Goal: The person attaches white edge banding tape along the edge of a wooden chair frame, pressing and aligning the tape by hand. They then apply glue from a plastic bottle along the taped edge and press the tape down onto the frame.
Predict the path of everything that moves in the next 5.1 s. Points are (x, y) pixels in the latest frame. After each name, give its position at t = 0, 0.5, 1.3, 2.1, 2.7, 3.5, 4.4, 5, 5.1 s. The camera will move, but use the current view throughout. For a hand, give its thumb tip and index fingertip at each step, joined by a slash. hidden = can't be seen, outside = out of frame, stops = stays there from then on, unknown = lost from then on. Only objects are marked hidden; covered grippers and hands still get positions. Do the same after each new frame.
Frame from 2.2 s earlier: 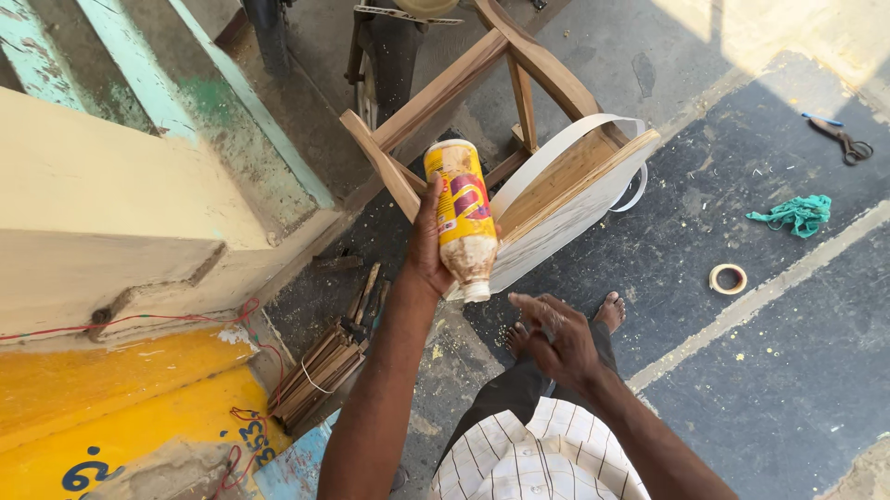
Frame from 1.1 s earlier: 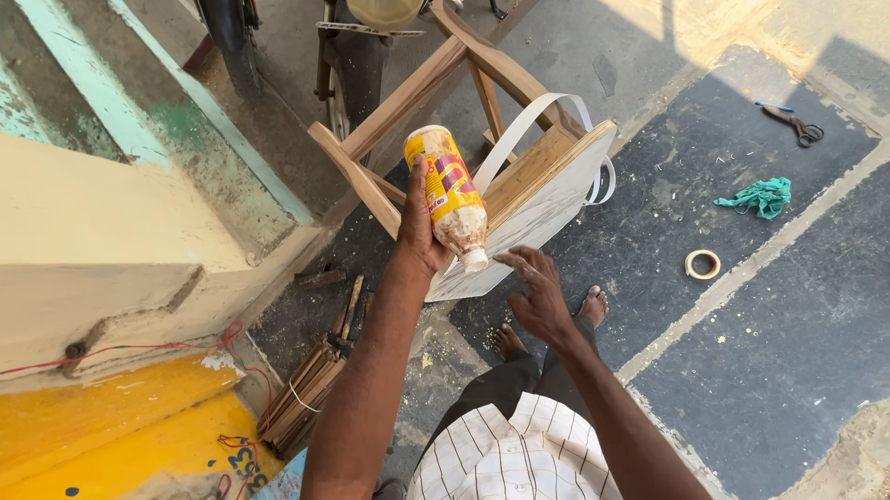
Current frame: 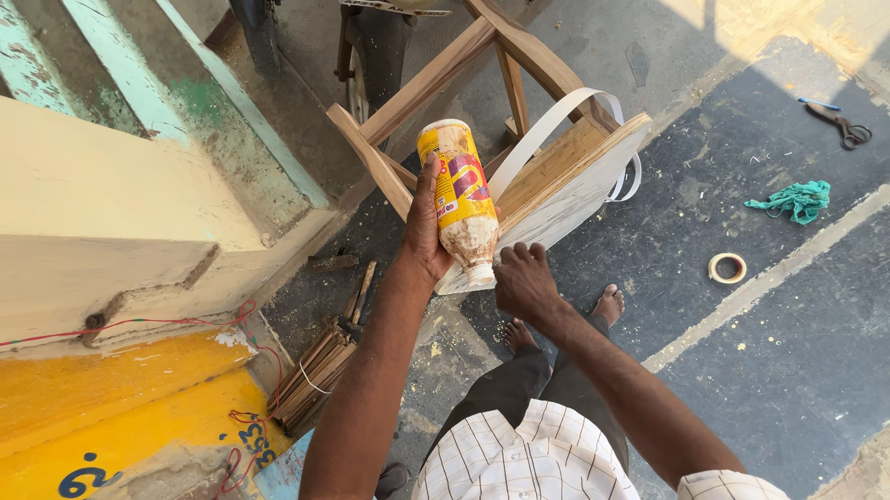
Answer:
glue bottle with yellow label: (459, 200) (456, 201) (465, 192) (490, 190) (471, 184) (474, 189) stops
left hand: (425, 164)/(463, 168) (426, 165)/(464, 174) (428, 159)/(461, 163) (463, 170)/(475, 171) (437, 150)/(473, 157) (440, 153)/(479, 164) stops
right hand: (514, 287)/(511, 281) (497, 309)/(497, 302) (575, 279)/(551, 240) (559, 317)/(548, 263) (539, 268)/(517, 233) (496, 287)/(486, 267) (503, 297)/(493, 281) (516, 290)/(492, 254) (540, 270)/(524, 227)

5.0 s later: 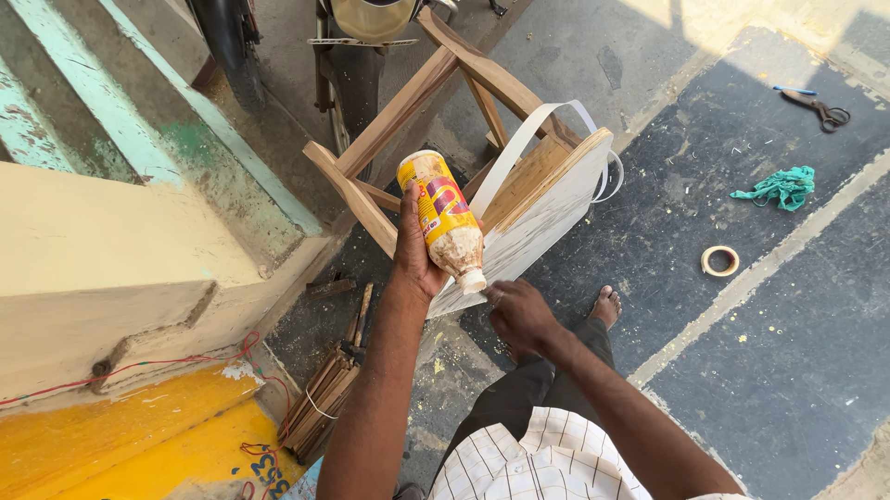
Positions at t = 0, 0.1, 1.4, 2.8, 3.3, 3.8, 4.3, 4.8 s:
glue bottle with yellow label: (442, 218) (444, 219) (481, 217) (460, 210) (457, 211) (463, 210) (474, 202) (488, 216)
left hand: (404, 189)/(449, 193) (405, 188)/(449, 192) (456, 198)/(467, 194) (423, 184)/(458, 186) (420, 184)/(455, 186) (425, 184)/(454, 185) (440, 183)/(458, 181) (469, 210)/(468, 202)
right hand: (499, 307)/(472, 273) (520, 284)/(500, 244) (508, 313)/(497, 313) (544, 263)/(506, 229) (528, 269)/(504, 247) (547, 239)/(521, 204) (584, 307)/(545, 267) (532, 294)/(514, 281)

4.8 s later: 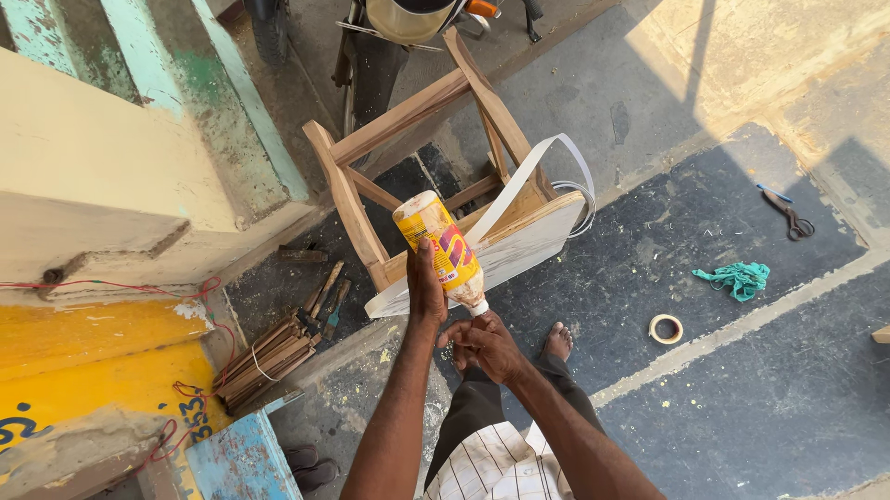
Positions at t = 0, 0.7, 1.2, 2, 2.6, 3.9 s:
glue bottle with yellow label: (441, 250) (433, 230) (424, 231) (441, 225) (447, 236) (433, 229)
left hand: (422, 242)/(429, 230) (405, 205)/(430, 205) (391, 204)/(429, 203) (410, 204)/(434, 206) (422, 214)/(444, 211) (397, 209)/(429, 208)
right hand: (460, 333)/(448, 316) (511, 320)/(501, 266) (499, 291)/(493, 248) (509, 333)/(488, 290) (467, 320)/(458, 302) (509, 277)/(490, 242)

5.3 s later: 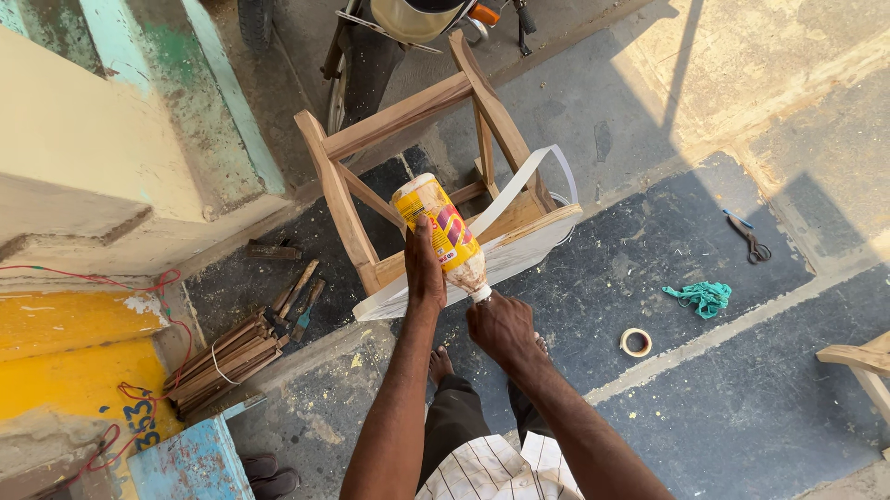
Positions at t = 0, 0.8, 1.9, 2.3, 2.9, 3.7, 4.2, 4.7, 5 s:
glue bottle with yellow label: (441, 235) (429, 228) (423, 229) (419, 229) (421, 232) (429, 232) (432, 232) (433, 235) (441, 233)
left hand: (421, 223)/(427, 213) (397, 208)/(424, 206) (389, 206)/(421, 205) (384, 202)/(420, 204) (385, 205)/(421, 205) (397, 208)/(428, 211) (399, 207)/(430, 209) (401, 208)/(427, 214) (411, 208)/(432, 211)
right hand: (475, 311)/(483, 311) (524, 293)/(515, 247) (502, 282)/(497, 260) (472, 309)/(464, 280) (454, 317)/(466, 322) (543, 250)/(520, 235) (552, 253)/(536, 210) (505, 282)/(508, 267) (526, 294)/(517, 266)

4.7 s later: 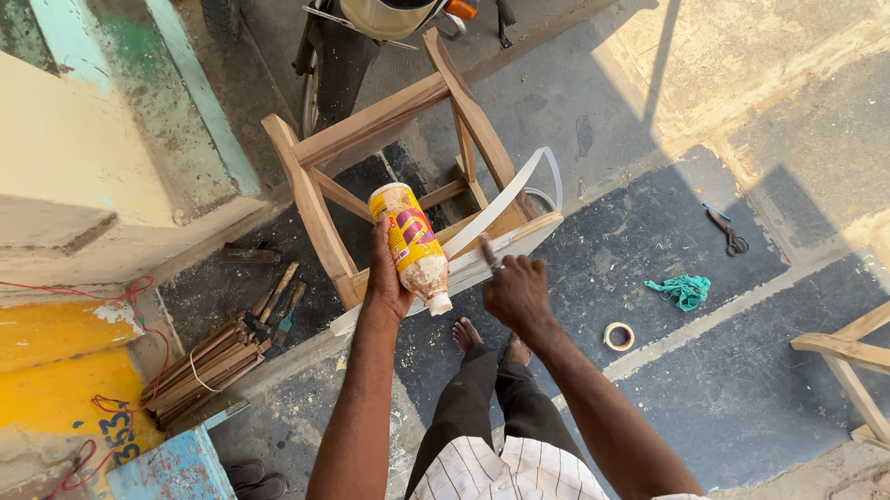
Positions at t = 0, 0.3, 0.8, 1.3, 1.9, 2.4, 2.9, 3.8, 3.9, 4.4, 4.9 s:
left hand: (377, 221)/(406, 223) (388, 219)/(411, 219) (397, 225)/(412, 216) (406, 246)/(415, 231) (387, 241)/(412, 225) (393, 234)/(412, 223) (388, 222)/(411, 217) (388, 226)/(407, 225) (389, 227)/(409, 221) (389, 226)/(407, 221) (394, 221)/(411, 217)
right hand: (487, 290)/(490, 273) (509, 303)/(499, 273) (482, 326)/(471, 301) (465, 331)/(458, 334) (469, 343)/(447, 330) (461, 334)/(452, 324) (556, 284)/(527, 246) (546, 276)/(529, 242) (538, 276)/(528, 250) (541, 261)/(539, 229) (538, 313)/(513, 282)

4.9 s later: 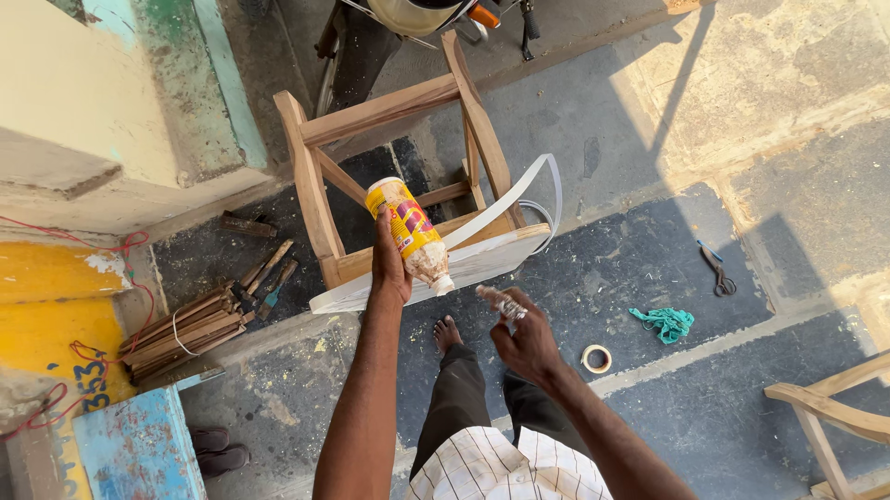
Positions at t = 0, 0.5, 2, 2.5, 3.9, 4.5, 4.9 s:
glue bottle with yellow label: (410, 233) (407, 242) (399, 241) (400, 244) outside hidden hidden
left hand: (379, 214)/(399, 213) (381, 227)/(400, 221) (366, 224)/(392, 216) (369, 222)/(391, 218) outside unknown
right hand: (505, 323)/(485, 289) (448, 318)/(434, 311) (455, 336)/(446, 324) (547, 280)/(517, 246) (552, 241)/(549, 195) (494, 179)/(497, 106) (489, 173)/(482, 116)

